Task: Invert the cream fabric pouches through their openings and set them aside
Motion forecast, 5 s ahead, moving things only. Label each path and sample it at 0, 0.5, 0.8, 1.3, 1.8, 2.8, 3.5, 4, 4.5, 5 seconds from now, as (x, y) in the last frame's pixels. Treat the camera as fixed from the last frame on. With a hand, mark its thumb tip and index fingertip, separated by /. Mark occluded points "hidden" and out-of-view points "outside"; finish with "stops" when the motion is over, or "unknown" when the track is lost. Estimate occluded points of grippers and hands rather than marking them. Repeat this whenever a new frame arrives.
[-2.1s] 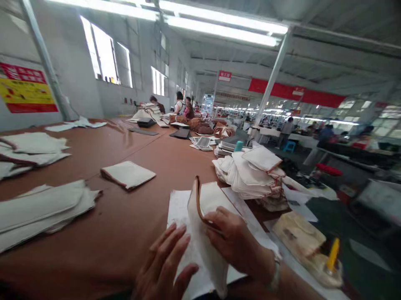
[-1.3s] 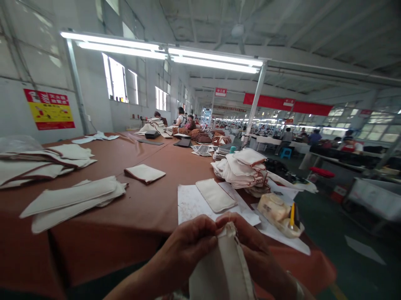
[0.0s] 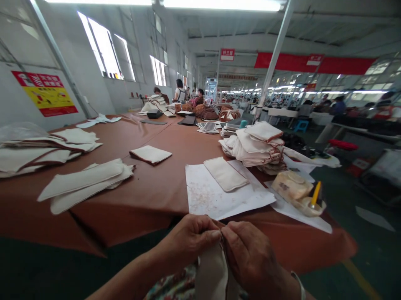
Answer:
cream fabric pouch with brown trim: (216, 268) (228, 260) (233, 267) (234, 277) (233, 274) (235, 282) (237, 287) (241, 293) (241, 293) (239, 284)
left hand: (224, 235)/(224, 246) (233, 238)/(228, 253) (228, 239)/(224, 249) (227, 233)/(224, 245) (225, 253)/(228, 257) (232, 253)/(228, 258) (242, 254)/(232, 260) (244, 266)/(234, 268) (241, 260)/(232, 263) (221, 250)/(224, 257)
right hand: (227, 244)/(220, 236) (241, 236)/(241, 239) (238, 236)/(242, 246) (241, 243)/(243, 251) (235, 238)/(239, 247) (234, 248)/(234, 249) (251, 271)/(238, 269) (254, 253)/(253, 266) (247, 249)/(251, 266) (250, 257)/(257, 267)

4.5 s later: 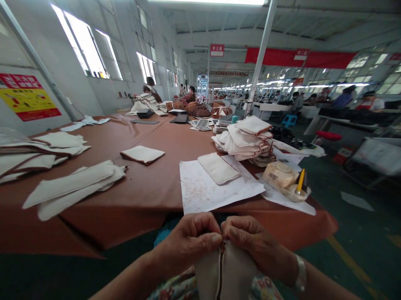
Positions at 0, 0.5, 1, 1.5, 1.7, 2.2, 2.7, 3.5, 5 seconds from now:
cream fabric pouch with brown trim: (223, 269) (223, 262) (197, 254) (190, 264) (195, 254) (208, 250) (217, 247) (218, 251) (220, 260)
left hand: (223, 241)/(217, 245) (206, 234)/(211, 242) (212, 224)/(208, 223) (212, 236)/(204, 238) (189, 229)/(189, 230) (213, 224)/(209, 225) (215, 228)/(215, 232) (217, 227)/(214, 234) (221, 237)/(214, 246)
right hand: (230, 231)/(234, 247) (232, 238)/(240, 247) (222, 227)/(235, 228) (206, 247)/(205, 238) (212, 239)/(217, 239) (216, 219)/(217, 221) (219, 214)/(221, 224) (218, 225)/(222, 230) (233, 228)/(222, 227)

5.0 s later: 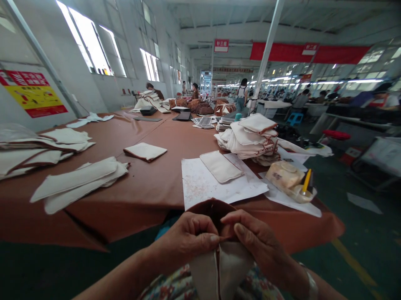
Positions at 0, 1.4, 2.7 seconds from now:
left hand: (222, 239)/(215, 247) (214, 236)/(211, 235) (217, 229)/(214, 240)
right hand: (234, 230)/(224, 228) (231, 229)/(232, 239) (231, 241)/(231, 252)

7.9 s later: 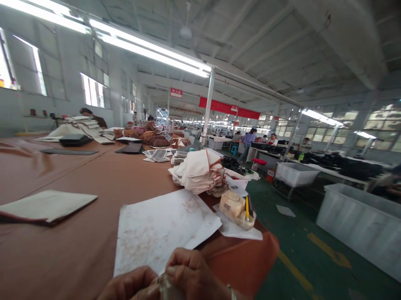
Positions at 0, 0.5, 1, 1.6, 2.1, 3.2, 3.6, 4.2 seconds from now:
cream fabric pouch with brown trim: (165, 289) outside outside outside outside outside outside outside
right hand: (169, 272)/(172, 279) (166, 289)/outside (166, 299)/outside outside outside outside (192, 275)/outside outside

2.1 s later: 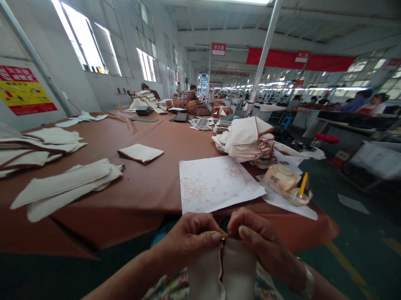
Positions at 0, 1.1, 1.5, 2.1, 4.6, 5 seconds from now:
cream fabric pouch with brown trim: (222, 270) (225, 270) (229, 269) (231, 273) (222, 219) (220, 231)
left hand: (224, 238)/(219, 246) (222, 241)/(214, 249) (219, 245)/(219, 255) (236, 240)/(236, 247) unknown
right hand: (236, 230)/(231, 235) (237, 241)/(243, 251) (247, 215)/(245, 241) (245, 238)/(242, 242) (224, 214)/(223, 213) (224, 210)/(226, 217)

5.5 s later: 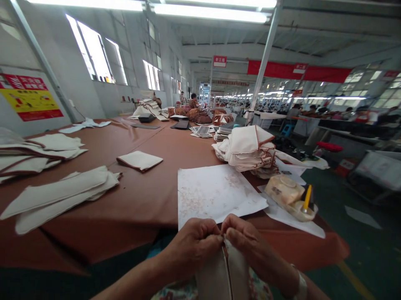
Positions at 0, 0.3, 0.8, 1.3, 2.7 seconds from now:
cream fabric pouch with brown trim: (223, 271) (224, 279) (222, 287) (220, 294) (228, 295)
left hand: (221, 240)/(217, 251) (220, 244)/(216, 255) (223, 253)/(215, 261) (223, 250)/(219, 262) (220, 264)/(214, 274)
right hand: (227, 232)/(227, 242) (222, 243)/(228, 250) (223, 247)/(225, 251) (232, 261)/(226, 268) (241, 253)/(232, 265)

